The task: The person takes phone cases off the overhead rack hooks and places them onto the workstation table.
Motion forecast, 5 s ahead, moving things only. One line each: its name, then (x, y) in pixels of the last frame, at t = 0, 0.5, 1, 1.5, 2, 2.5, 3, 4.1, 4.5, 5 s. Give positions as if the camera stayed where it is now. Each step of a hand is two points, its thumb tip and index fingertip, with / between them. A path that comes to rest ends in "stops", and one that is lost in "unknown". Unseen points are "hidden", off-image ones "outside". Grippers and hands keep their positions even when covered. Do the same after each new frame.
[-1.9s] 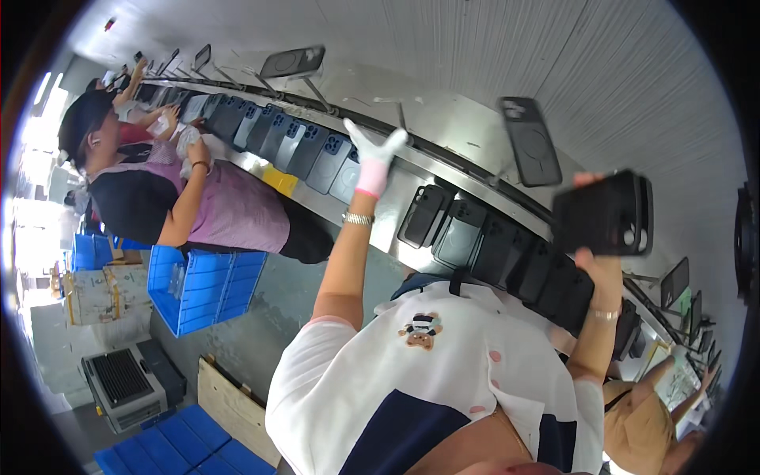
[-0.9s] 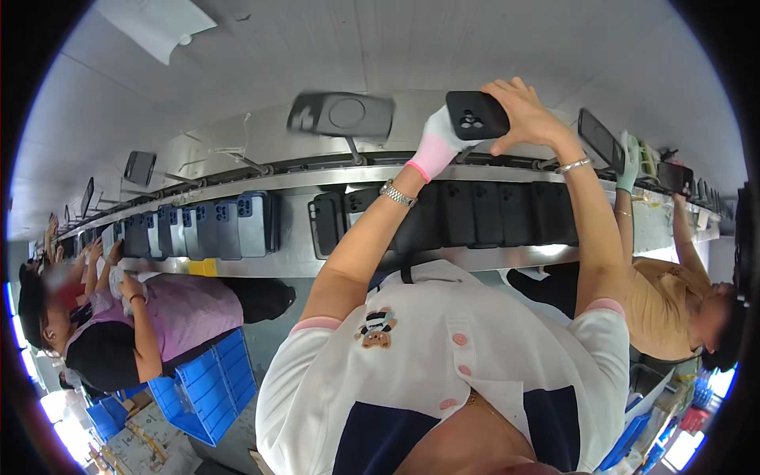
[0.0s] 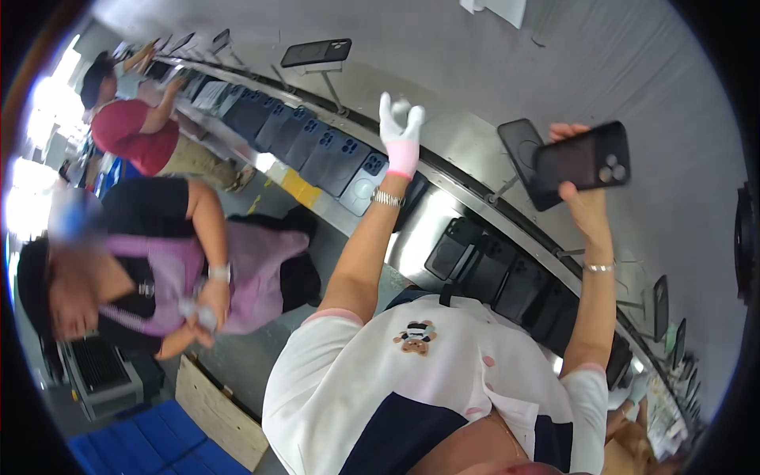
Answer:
black phone cases: (582, 160) (587, 171) (590, 234) (606, 231) (606, 231) (606, 231) hidden hidden hidden hidden
black phone cases: (452, 247) (452, 247) (452, 247) (456, 240) (453, 248) (510, 269) (611, 326) (684, 314) (657, 299) (645, 221)
left hand: (425, 117)/(385, 101) (484, 143)/(487, 138) (580, 246)/(582, 223) (465, 242)/(443, 222) (458, 251)/(452, 239) (510, 297)/(511, 292) (568, 255)/(560, 209) (602, 332)/(606, 325) (485, 205)/(443, 176) (535, 188)/(531, 166)
right hand: (563, 190)/(573, 126) (566, 195)/(580, 146) (582, 265)/(600, 214) (609, 323)/(635, 306) (544, 306)/(559, 286) (503, 302)/(532, 268) (579, 328)/(606, 303) (671, 332)/(691, 314) (648, 329)/(654, 272) (621, 232)/(634, 195)

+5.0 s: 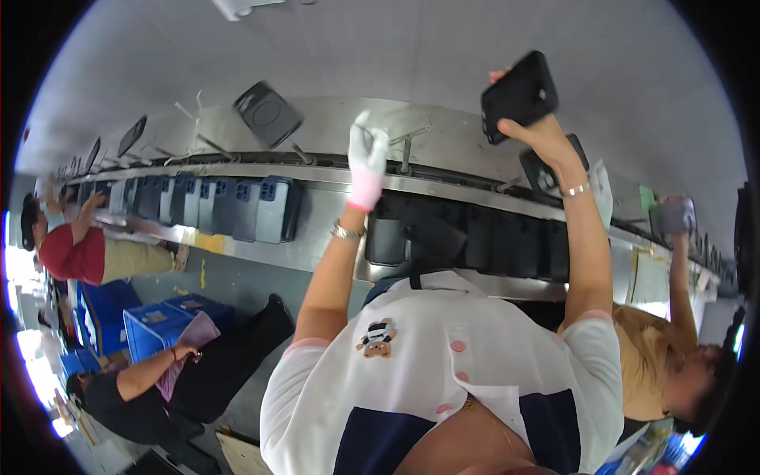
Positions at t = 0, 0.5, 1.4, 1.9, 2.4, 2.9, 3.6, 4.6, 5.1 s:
black phone cases: (519, 96) (555, 148) (511, 106) (422, 74) (511, 154) (622, 188) (622, 188) hidden hidden
black phone cases: (437, 235) (437, 235) (437, 235) (437, 235) (437, 235) (437, 235) (464, 236) (542, 139) (611, 155)
left hand: (386, 133)/(373, 114) (515, 163)/(506, 148) (297, 157)/(249, 155) (317, 118)/(319, 110) (498, 166)/(490, 142) (440, 202)/(438, 189) (304, 158)/(241, 164) (486, 158)/(474, 143) (504, 200)/(504, 182)
right hand: (495, 124)/(497, 77) (544, 184)/(555, 123) (492, 142)/(504, 66) (415, 104)/(418, 51) (504, 191)/(500, 126) (508, 242)/(529, 210) (449, 265)/(449, 205) (539, 175)/(543, 119) (600, 180)/(615, 137)

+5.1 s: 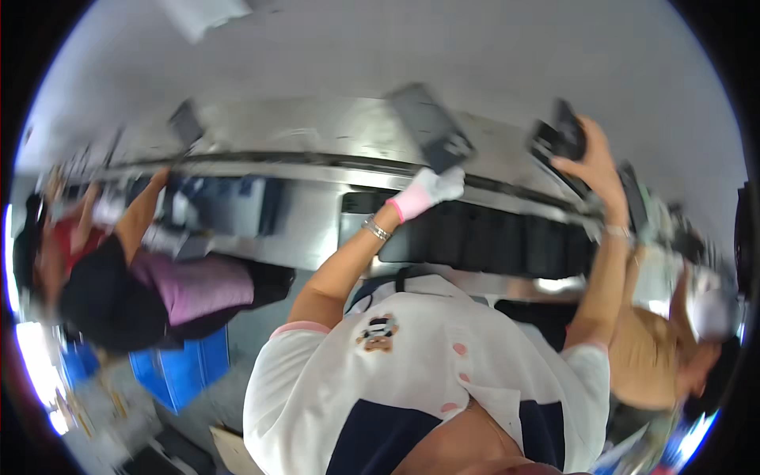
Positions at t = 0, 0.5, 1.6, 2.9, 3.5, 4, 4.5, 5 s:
black phone cases: (566, 133) (462, 105) (460, 139) hidden hidden hidden hidden hidden
black phone cases: hidden hidden hidden (444, 250) (502, 239) (586, 219) (633, 175) (637, 184)
left hand: (453, 186)/(456, 170) (280, 151)/(236, 154) (447, 151)/(441, 134) (450, 238)/(444, 232) (476, 256)/(479, 246) (426, 121)/(431, 112) (548, 175)/(548, 147) (614, 214)/(612, 189)
right hand: (553, 159)/(572, 115) (403, 156)/(426, 78) (446, 171)/(439, 114) (460, 258)/(473, 241) (494, 257)/(525, 234) (545, 229)/(588, 181) (610, 202)/(632, 149) (640, 208)/(648, 171)

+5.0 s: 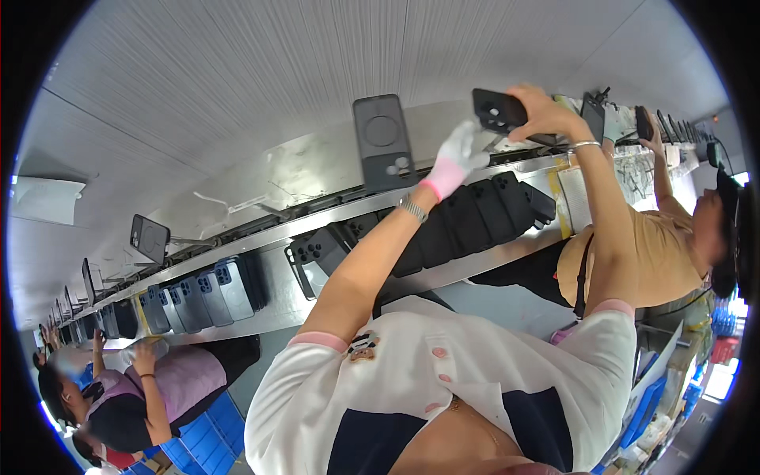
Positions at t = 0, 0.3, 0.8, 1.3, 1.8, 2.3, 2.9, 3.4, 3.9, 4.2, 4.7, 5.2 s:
black phone cases: (503, 112) (543, 72) (298, 119) (348, 158) (470, 129) (470, 129) hidden hidden hidden hidden hidden hidden
black phone cases: hidden hidden hidden (368, 250) (368, 250) (377, 246) (318, 199) (354, 139) (444, 109) (343, 160) (145, 213) (206, 222)
left hand: (485, 159)/(474, 134) (391, 238)/(395, 219) (234, 212)/(218, 206) (348, 179)/(334, 164) (346, 229)/(342, 214) (252, 269)/(245, 260) (223, 198)/(221, 187) (341, 171)/(333, 164) (383, 210)/(382, 193) (243, 250)/(228, 247) (182, 222)/(178, 212) (280, 198)/(268, 189)
right hand: (514, 135)/(507, 91) (528, 93)/(532, 68) (291, 165)/(279, 108) (365, 195)/(342, 136) (412, 226)/(427, 181) (398, 254)/(391, 216) (345, 228)/(339, 152) (380, 176)/(369, 116) (457, 141)/(464, 95) (387, 174)/(391, 100) (211, 200)/(202, 146) (293, 215)/(267, 159)

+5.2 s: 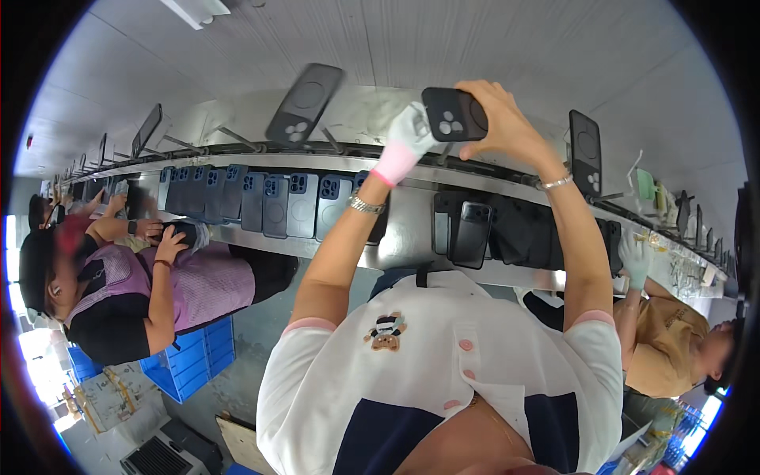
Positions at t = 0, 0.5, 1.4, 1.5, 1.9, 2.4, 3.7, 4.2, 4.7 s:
black phone cases: (463, 114) (648, 210) (648, 210) (648, 210) hidden hidden hidden hidden hidden
black phone cases: (471, 234) (471, 234) (483, 239) (477, 244) (531, 169) (612, 164) (538, 110) (537, 118) (629, 170)
left hand: (444, 132)/(434, 116) (475, 203)/(457, 179) (466, 219)/(459, 206) (460, 224)/(452, 209) (401, 119)/(371, 101) (508, 132)/(506, 121) (333, 125)/(281, 131) (420, 118)/(414, 105) (547, 148)/(543, 137)
right hand: (466, 157)/(463, 88) (541, 205)/(568, 175) (490, 263)/(478, 226) (476, 274)/(465, 239) (501, 205)/(508, 149) (584, 182)/(597, 141) (535, 165)/(520, 79) (519, 160)/(518, 89) (611, 199)/(619, 146)

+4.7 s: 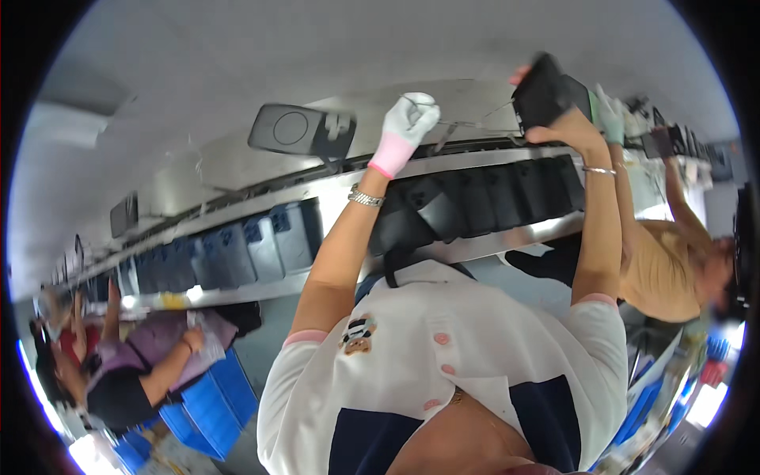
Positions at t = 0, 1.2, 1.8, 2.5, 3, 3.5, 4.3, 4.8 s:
black phone cases: (543, 97) (647, 109) (468, 67) (532, 109) (556, 106) hidden hidden hidden
black phone cases: hidden hidden (440, 211) (440, 211) (437, 204) (398, 145) (477, 109) (511, 99)
left hand: (436, 112)/(430, 103) (500, 193)/(501, 178) (341, 117)/(336, 105) (535, 132)/(522, 103) (348, 212)/(339, 198) (250, 158)/(233, 152) (480, 124)/(468, 101) (386, 209)/(383, 191)
right hand: (524, 140)/(518, 75) (642, 110)/(650, 118) (470, 115)/(452, 49) (542, 144)/(538, 94) (436, 226)/(448, 181) (382, 193)/(373, 97) (490, 144)/(472, 85) (392, 244)/(405, 208)

